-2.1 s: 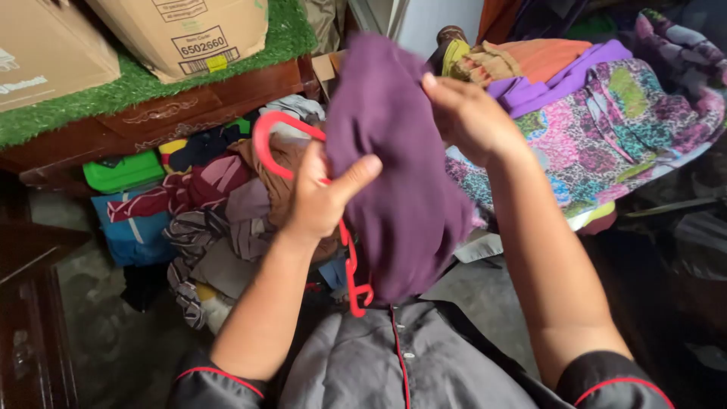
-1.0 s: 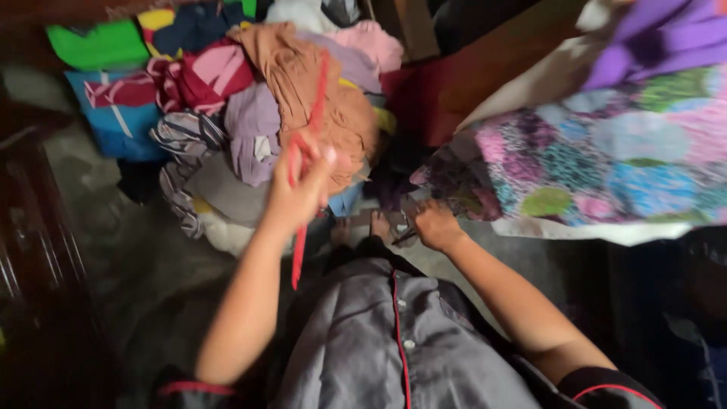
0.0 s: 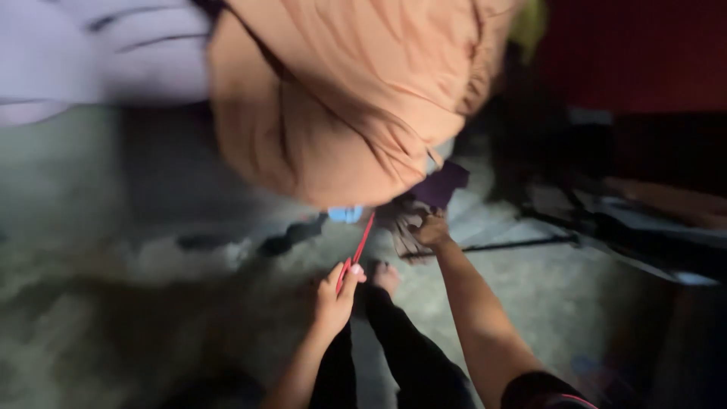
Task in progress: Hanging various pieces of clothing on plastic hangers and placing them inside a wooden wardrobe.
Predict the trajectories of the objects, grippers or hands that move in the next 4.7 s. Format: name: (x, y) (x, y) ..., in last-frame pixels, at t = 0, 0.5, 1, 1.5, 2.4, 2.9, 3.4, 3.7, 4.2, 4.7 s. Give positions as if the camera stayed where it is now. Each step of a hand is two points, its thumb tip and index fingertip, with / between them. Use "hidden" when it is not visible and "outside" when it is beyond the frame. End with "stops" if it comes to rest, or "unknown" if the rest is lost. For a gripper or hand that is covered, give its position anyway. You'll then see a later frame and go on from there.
red plastic hanger: (358, 252) (346, 242) (331, 348) hidden hidden hidden hidden hidden hidden hidden
dark purple cloth: (438, 184) (447, 187) (462, 329) hidden hidden hidden hidden hidden hidden hidden
left hand: (354, 269)/(358, 271) (349, 248)/(348, 253) (358, 371)/(341, 377) unknown
right hand: (406, 223)/(415, 202) (406, 186)/(404, 186) (482, 276)/(456, 256) unknown

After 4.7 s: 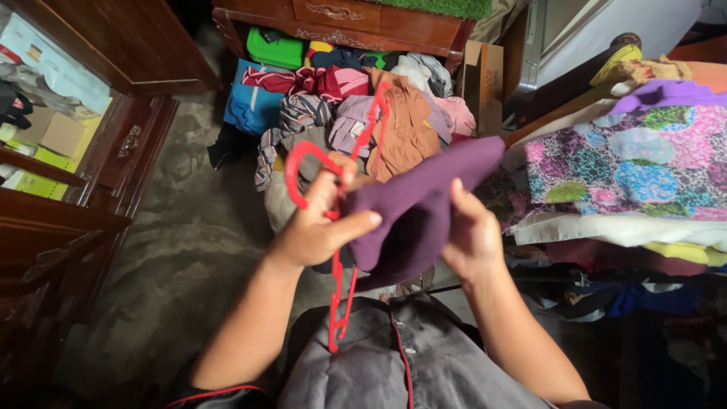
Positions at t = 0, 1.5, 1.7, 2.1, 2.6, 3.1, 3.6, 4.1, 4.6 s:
red plastic hanger: (346, 193) (358, 184) (381, 188) (374, 196) (367, 191) (363, 208) (385, 184) (420, 170) (413, 198)
dark purple cloth: (415, 210) (459, 219) (451, 227) (477, 223) (406, 192) (406, 203) (497, 173) (516, 161) (463, 228)
left hand: (373, 221)/(353, 184) (407, 244)/(370, 175) (419, 237)/(404, 186) (402, 244)/(381, 195) (409, 189)/(381, 143) (370, 152)/(369, 163) (398, 179)/(404, 172) (426, 182)/(432, 177) (414, 196)/(417, 201)
right hand: (454, 188)/(432, 176) (483, 185)/(479, 195) (473, 207)/(463, 206) (552, 195)/(536, 201) (430, 217)/(432, 205) (433, 193)/(436, 190) (547, 175)/(535, 141) (569, 160)/(566, 113) (467, 237)/(467, 225)

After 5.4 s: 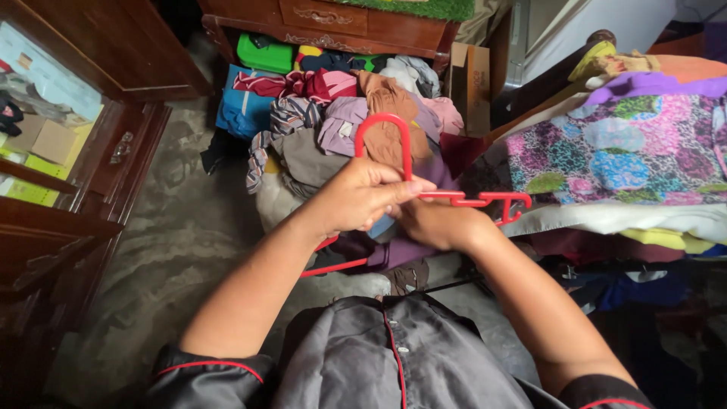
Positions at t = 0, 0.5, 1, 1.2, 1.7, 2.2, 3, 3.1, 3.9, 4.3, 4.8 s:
red plastic hanger: (411, 195) (384, 157) (396, 172) (413, 175) (430, 170) (419, 170) (450, 156) (459, 155) (465, 163) (442, 158) (428, 170)
dark purple cloth: (418, 233) (401, 202) (444, 211) (450, 212) (466, 177) (450, 194) (488, 161) (492, 156) (499, 171) (467, 151) hidden
multicolored floral cloth: (619, 150) (619, 150) (619, 150) (619, 150) (619, 150) (619, 150) (619, 150) (619, 150) (682, 148) (674, 139) (646, 140)
left hand: (414, 185)/(428, 191) (386, 144)/(402, 142) (398, 158)/(415, 158) (415, 163)/(430, 166) (434, 147)/(444, 152) (429, 149)/(438, 155) (451, 139)/(459, 144) (454, 135)/(463, 138) (477, 134)/(485, 140) (457, 122)/(465, 126) (457, 134)/(437, 119)
right hand: (396, 209)/(395, 207) (427, 197)/(432, 180) (473, 161)/(466, 163) (481, 168)/(478, 170) (450, 206)/(462, 199) (407, 234)/(432, 228) (592, 187)/(622, 187) (645, 181)/(697, 182) outside outside outside

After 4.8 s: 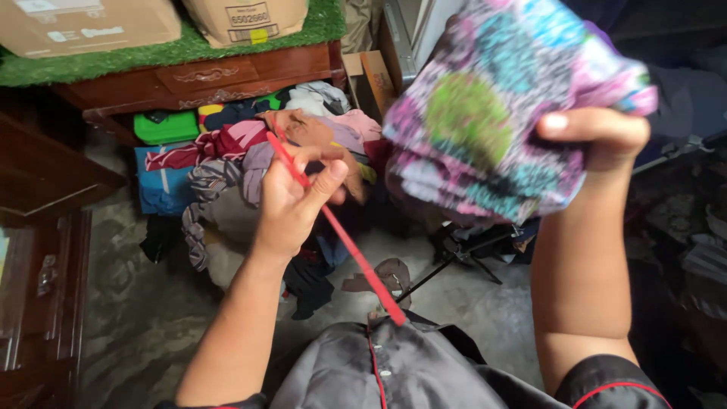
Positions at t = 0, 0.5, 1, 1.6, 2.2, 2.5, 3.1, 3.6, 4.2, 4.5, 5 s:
red plastic hanger: (327, 214) (306, 269) (262, 280) (266, 287) (250, 266) (268, 282) (310, 267) (335, 224) (378, 200) (396, 191) (399, 162)
dark purple cloth: hidden hidden hidden hidden hidden (215, 265) (331, 256) (263, 226) (311, 181) (321, 174) (339, 160)
multicolored floral cloth: (505, 114) (365, 213) (328, 235) (340, 247) (373, 212) (402, 187) (326, 318) (338, 246) (363, 224) (343, 224) (389, 206)
left hand: (339, 172)/(317, 163) (311, 245)/(279, 216) (273, 266)/(245, 237) (284, 282)/(274, 249) (266, 231)/(272, 198) (250, 206)/(269, 189) (302, 209)/(319, 206) (313, 236)/(298, 225) (350, 233)/(355, 221) (314, 244)/(326, 226) (303, 264)/(296, 257)
right hand: (559, 117)/(541, 48) (361, 147)/(352, 168) (334, 219)/(330, 217) (333, 234)/(321, 232) (347, 186)/(353, 181) (389, 157)/(391, 163) (325, 291)/(286, 299) (356, 244)/(335, 244) (397, 213)/(378, 216) (415, 207)/(395, 211) (425, 188)/(402, 188)

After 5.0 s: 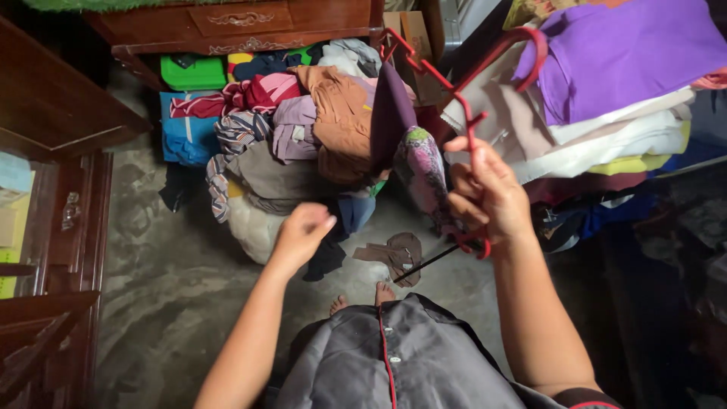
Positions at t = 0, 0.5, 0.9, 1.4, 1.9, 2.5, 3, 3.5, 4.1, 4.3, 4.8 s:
red plastic hanger: (457, 119) (398, 170) (399, 172) (442, 120) (447, 109) (441, 117) (437, 120) (438, 119) (406, 152) (407, 162) (417, 181)
dark purple cloth: (392, 111) (414, 132) (436, 141) (475, 85) (476, 69) (464, 74) (459, 75) (471, 83) (431, 101) (436, 115) (466, 160)
multicolored floral cloth: (423, 173) (396, 233) (418, 210) (460, 166) (459, 151) (453, 159) (444, 165) (448, 168) (405, 203) (380, 242) (370, 266)
bright violet cloth: (619, 57) (619, 57) (619, 57) (597, 66) (605, 62) (644, 31) outside (588, 134) (519, 162) (521, 152) (391, 206)
left hand: (331, 222)/(323, 214) (419, 144)/(408, 113) (411, 140)/(408, 115) (452, 88)/(451, 57) (464, 66)/(461, 33) (459, 81)/(455, 49) (455, 85)/(449, 50) (454, 77)/(449, 39) (423, 115)/(423, 72) (431, 136)/(436, 95) (425, 174)/(444, 143)
right hand: (482, 149)/(455, 149) (442, 176)/(439, 171) (719, 43)/outside (699, 49)/(718, 42) outside (613, 52)/(603, 62) outside (605, 102)/(611, 94) (556, 138)/(536, 121) (470, 178)/(464, 159) (387, 218)/(388, 209)

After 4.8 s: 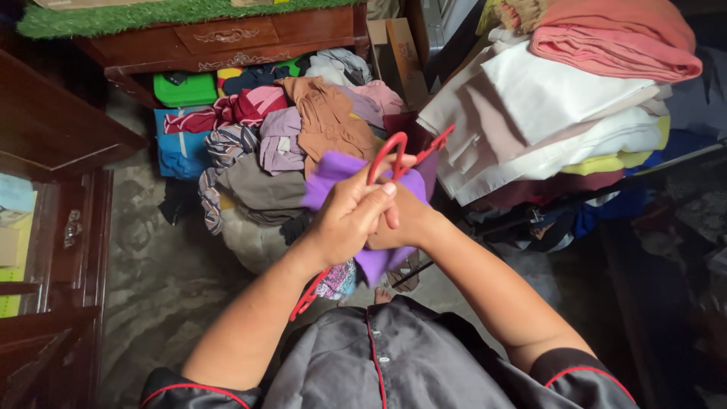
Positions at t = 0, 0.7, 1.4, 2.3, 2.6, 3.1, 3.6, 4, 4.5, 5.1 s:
red plastic hanger: (381, 193) (282, 190) (5, 326) outside outside outside outside outside outside hidden
dark purple cloth: (427, 170) (339, 152) (105, 283) outside outside outside outside outside outside outside
multicolored floral cloth: (336, 279) (288, 288) hidden hidden hidden outside outside outside outside hidden
bright violet cloth: (369, 216) (334, 210) (78, 336) outside outside outside outside outside outside outside
left hand: (388, 186)/(406, 155) (287, 192)/(299, 164) (10, 326)/(15, 299) outside outside outside outside outside outside outside
right hand: (363, 229)/(363, 219) (369, 188)/(361, 185) (122, 260)/(117, 250) outside outside outside outside outside outside outside

